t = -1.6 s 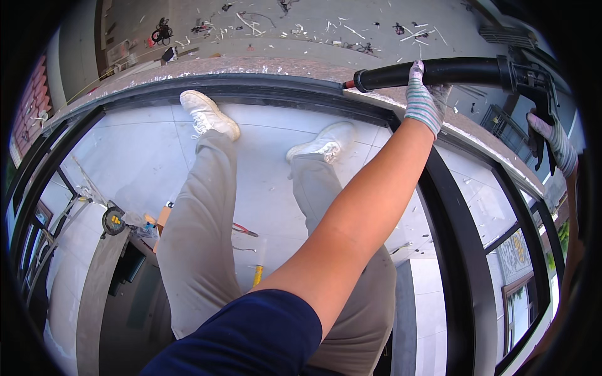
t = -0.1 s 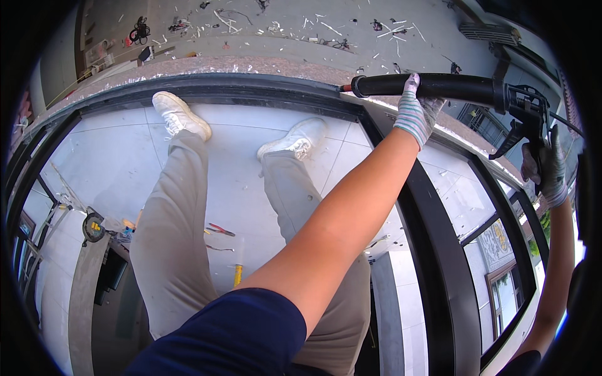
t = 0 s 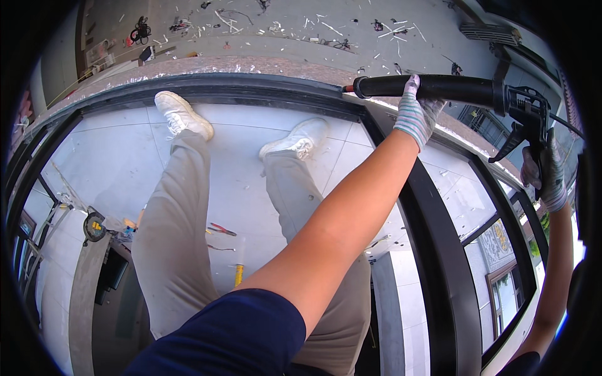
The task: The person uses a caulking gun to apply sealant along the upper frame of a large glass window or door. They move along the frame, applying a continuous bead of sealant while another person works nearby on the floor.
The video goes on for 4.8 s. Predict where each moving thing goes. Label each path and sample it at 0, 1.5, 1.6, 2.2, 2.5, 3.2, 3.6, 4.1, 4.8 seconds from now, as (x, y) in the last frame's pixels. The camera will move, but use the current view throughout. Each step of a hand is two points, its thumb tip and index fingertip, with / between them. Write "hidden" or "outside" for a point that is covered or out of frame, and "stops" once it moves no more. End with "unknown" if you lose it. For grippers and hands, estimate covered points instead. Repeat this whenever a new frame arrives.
black caulking gun with red hook: (475, 90) (407, 158) (408, 159) (386, 183) (393, 182) (379, 139) (428, 315) outside (314, 349)
left hand: (412, 75)/(421, 75) (147, 262)/(137, 230) (147, 262)/(138, 230) (147, 258)/(142, 226) (147, 255)/(143, 225) (129, 239)/(133, 216) (102, 225)/(105, 203) (127, 270)/(120, 248) (199, 355)/(194, 340)
right hand: (551, 130)/(525, 130) (401, 213)/(412, 219) (398, 214)/(409, 218) (355, 213)/(363, 219) (359, 200)/(358, 208) (343, 157)/(339, 176) (382, 367)/(340, 322) outside/(286, 375) (309, 352)/(298, 349)

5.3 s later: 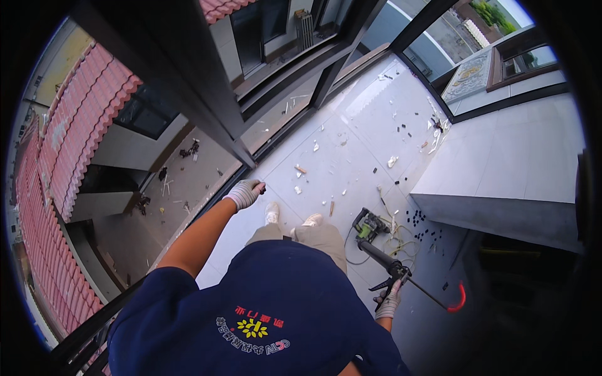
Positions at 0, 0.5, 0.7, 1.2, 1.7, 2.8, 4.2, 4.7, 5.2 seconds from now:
black caulking gun with red hook: (393, 267) (416, 191) (454, 170) (423, 97) (336, 18) (241, 45) (219, 106) (221, 116) (219, 120)
left hand: (262, 185)/(260, 190) (277, 167)/(273, 171) (334, 153)/(330, 155) (356, 33)/(365, 49) (261, 23)/(264, 35) (257, 87)/(249, 94) (228, 118)/(221, 116) (231, 130)/(224, 128) (229, 131)/(222, 130)
right hand: (400, 278)/(391, 283) (422, 211)/(424, 221) (491, 211)/(481, 203) (461, 170)/(456, 158) (370, 32)/(365, 41) (251, 45)/(263, 45) (222, 97)/(234, 101) (222, 106)/(235, 108) (220, 108)/(234, 110)

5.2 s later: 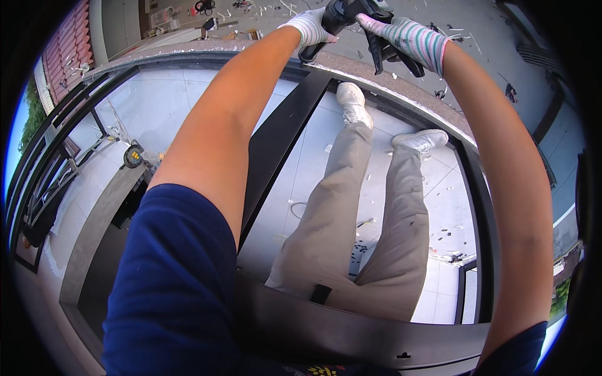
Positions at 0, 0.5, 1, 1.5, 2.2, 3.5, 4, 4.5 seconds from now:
black caulking gun with red hook: (339, 13) (336, 15) (333, 20) (339, 28) (353, 40) (387, 68) (397, 74) (416, 83)
left hand: (336, 40)/(332, 18) (334, 41)/(332, 21) (336, 39)/(333, 14) (347, 42)/(344, 14) (367, 48)/(364, 21) (405, 65)/(402, 38) (416, 72)/(415, 45) (434, 82)/(433, 56)
right hand: (356, 20)/(376, 47) (359, 18)/(375, 39) (360, 16)/(373, 35) (375, 26)/(396, 44) (404, 34)/(406, 45) (447, 62)/(460, 76) (460, 69)/(463, 80) (478, 83)/(487, 100)

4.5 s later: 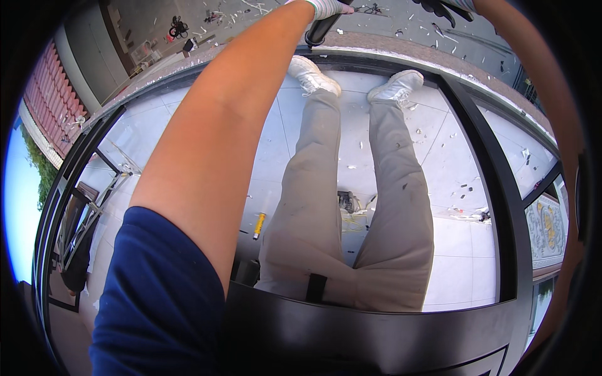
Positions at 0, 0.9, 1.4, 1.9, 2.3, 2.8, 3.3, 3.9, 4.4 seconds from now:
black caulking gun with red hook: (325, 21) (353, 26) (379, 28) (391, 33) (400, 36) (416, 39) (428, 44) (446, 51) (457, 57)
left hand: (353, 12)/outside (385, 16)/outside (407, 21)/outside (420, 24)/outside (435, 31)/(424, 2) (448, 39)/(437, 7) (460, 45)/(450, 12) (475, 57)/(470, 25) (484, 65)/(479, 34)
right hand: outside outside outside/(458, 8) (463, 3)/(461, 8) (475, 10)/(481, 18) (491, 24)/(501, 34) (506, 37)/(511, 45) (520, 57)/(525, 64) (526, 69)/(532, 77)

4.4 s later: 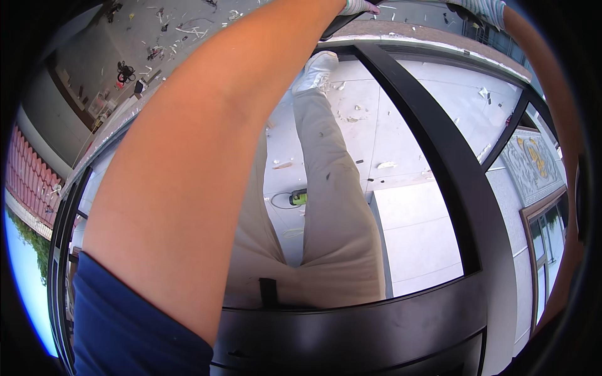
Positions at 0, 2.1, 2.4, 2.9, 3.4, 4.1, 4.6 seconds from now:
black caulking gun with red hook: (346, 19) outside outside outside (406, 25) hidden hidden
left hand: (381, 13)/outside (217, 59)/(218, 33) (225, 24)/(224, 2) (181, 33)/(185, 11) outside outside outside
right hand: outside/(444, 2) outside/(355, 13) outside outside/(379, 4) (410, 28)/(416, 28) unknown

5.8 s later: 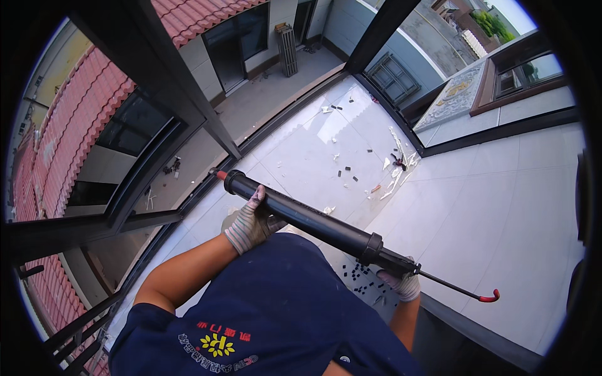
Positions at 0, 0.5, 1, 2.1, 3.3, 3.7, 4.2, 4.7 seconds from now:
black caulking gun with red hook: (346, 238) (357, 173) (360, 98) (316, 38) (246, 93) (246, 109) (247, 111) (231, 102)
left hand: (260, 186)/(274, 198) (303, 122)/(308, 133) (304, 73)/(307, 85) (280, 54)/(285, 60) (228, 110)/(232, 112) (231, 126)/(234, 126) (233, 130)/(236, 127) (223, 123)/(230, 121)
right hand: (374, 276)/(378, 262) (378, 216)/(381, 208) (384, 122)/(379, 118) (343, 31)/(337, 35) (264, 83)/(265, 84) (262, 97)/(260, 97) (250, 93)/(251, 97) (240, 89)/(241, 90)

